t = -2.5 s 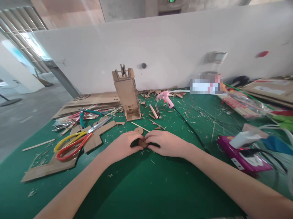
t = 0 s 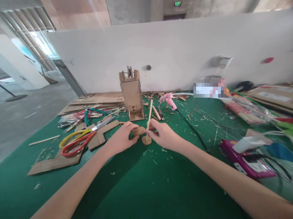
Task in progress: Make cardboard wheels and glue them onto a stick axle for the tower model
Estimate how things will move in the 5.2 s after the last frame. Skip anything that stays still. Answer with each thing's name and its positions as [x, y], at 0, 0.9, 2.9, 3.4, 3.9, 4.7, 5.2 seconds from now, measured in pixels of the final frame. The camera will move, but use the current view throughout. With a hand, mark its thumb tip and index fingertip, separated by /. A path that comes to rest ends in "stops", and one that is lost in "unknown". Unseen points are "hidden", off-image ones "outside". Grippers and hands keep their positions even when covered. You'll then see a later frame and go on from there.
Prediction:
pink hot glue gun: [168, 100] [168, 100] [169, 99] [178, 110] [178, 124] [171, 133] [171, 134]
long wooden stick: [150, 119] [145, 122] [148, 117] [141, 110] [139, 117] [142, 122] [141, 123]
round cardboard wheel: [146, 140] [146, 140] [149, 138] [148, 132] [145, 138] [151, 138] [151, 138]
round cardboard wheel: [139, 131] [144, 101] [149, 128] [143, 115] [140, 121] [143, 125] [143, 125]
left hand: [139, 136]/[141, 129] [149, 108]/[147, 94] [152, 122]/[152, 121] [143, 107]/[143, 108] [141, 113]/[136, 104] [142, 120]/[144, 119] [140, 120]/[143, 118]
right hand: [149, 132]/[149, 132] [150, 133]/[149, 134] [170, 105]/[171, 102] [172, 117]/[171, 117] [169, 131]/[167, 130] [165, 137]/[174, 141] [165, 137]/[174, 141]

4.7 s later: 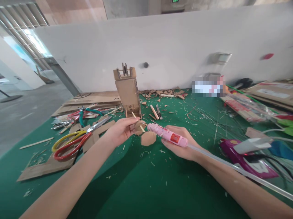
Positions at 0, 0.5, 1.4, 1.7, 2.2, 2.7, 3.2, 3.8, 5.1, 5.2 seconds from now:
round cardboard wheel: [148, 139] [148, 139] [150, 142] [151, 144] [148, 144] stops

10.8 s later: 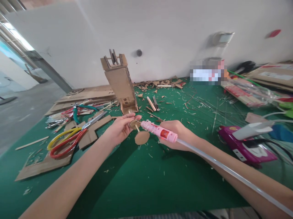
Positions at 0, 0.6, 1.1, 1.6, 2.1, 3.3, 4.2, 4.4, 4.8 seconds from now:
pink hot glue gun: [160, 132] [160, 132] [160, 133] [160, 134] [159, 136] [160, 135] [159, 140] [158, 139] [161, 126]
round cardboard wheel: [142, 137] [140, 136] [138, 137] [136, 138] [134, 139] [142, 131] [142, 127] [142, 126] [138, 125]
round cardboard wheel: [135, 125] [134, 124] [133, 123] [133, 124] [132, 124] [134, 122] [134, 121] [134, 120] [130, 118]
left hand: [135, 119]/[134, 114] [133, 118]/[133, 114] [133, 118]/[132, 114] [132, 118]/[129, 115] [132, 119]/[130, 115] [131, 119]/[130, 113] [132, 118]/[129, 113] [131, 118]/[129, 113] [127, 116]/[124, 109]
right hand: [160, 135]/[168, 138] [160, 136]/[168, 138] [161, 137]/[168, 138] [159, 139]/[168, 140] [158, 140]/[166, 141] [157, 139]/[163, 140] [153, 144]/[159, 142] [155, 143]/[160, 142] [159, 129]/[159, 129]

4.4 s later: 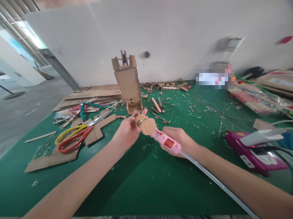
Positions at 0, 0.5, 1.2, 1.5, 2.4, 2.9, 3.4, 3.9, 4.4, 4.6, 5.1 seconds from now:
pink hot glue gun: [165, 141] [169, 127] [184, 107] [183, 109] [181, 113] [184, 114] stops
long wooden stick: [140, 122] [137, 119] [138, 113] [143, 114] [148, 115] [150, 115] [146, 111] [147, 115] [151, 117] [153, 116] [174, 103]
round cardboard wheel: [148, 127] [144, 125] [152, 136] [152, 137] [153, 138] [152, 138] [156, 140] [151, 138] [150, 138] [151, 138] [150, 128]
round cardboard wheel: [140, 120] [136, 118] [144, 122] [149, 126] [152, 130] hidden hidden hidden hidden hidden [151, 126]
left hand: [138, 118]/[136, 113] [134, 116]/[132, 109] [141, 116]/[144, 110] [150, 126]/[155, 120] [152, 126]/[156, 133] [152, 127]/[154, 133] [154, 132]/[157, 127] [145, 128]/[146, 134] [143, 130]/[148, 137] [144, 130]/[149, 138] [141, 119]/[143, 107]
right hand: [160, 144]/[166, 143] [166, 130]/[166, 130] [181, 114]/[185, 118] [184, 120]/[193, 128] [192, 124]/[197, 124] [155, 130]/[156, 132] [158, 132]/[156, 135] [152, 132]/[154, 138] [152, 134]/[156, 139] [153, 134]/[158, 139] [153, 127]/[152, 131]

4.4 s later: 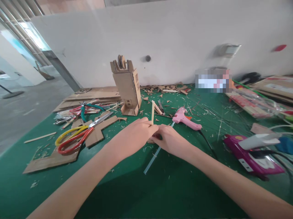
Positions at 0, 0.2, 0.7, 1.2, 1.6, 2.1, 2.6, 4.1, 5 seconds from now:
long wooden stick: [152, 119] [154, 118] [175, 106] [176, 111] [159, 106] [152, 110] [151, 116] [174, 128] [168, 139]
round cardboard wheel: [151, 140] [152, 139] [151, 130] [153, 132] [151, 131] [152, 128] [153, 127] [141, 121] [140, 119]
round cardboard wheel: hidden hidden [152, 128] [154, 130] [151, 129] [152, 126] hidden [143, 119] [142, 119]
left hand: [144, 131]/[149, 139] [145, 131]/[150, 139] [143, 121]/[144, 109] [152, 134]/[156, 127] [152, 132]/[152, 130] [151, 130]/[151, 128] [153, 131]/[153, 126] [145, 121]/[145, 120] [142, 123]/[142, 119]
right hand: [152, 136]/[156, 140] [153, 136]/[158, 141] [154, 129]/[153, 132] [155, 129]/[153, 131] [160, 123]/[159, 118] [157, 132]/[154, 130] [155, 131]/[153, 127] [168, 121]/[161, 127] [157, 133]/[158, 140]

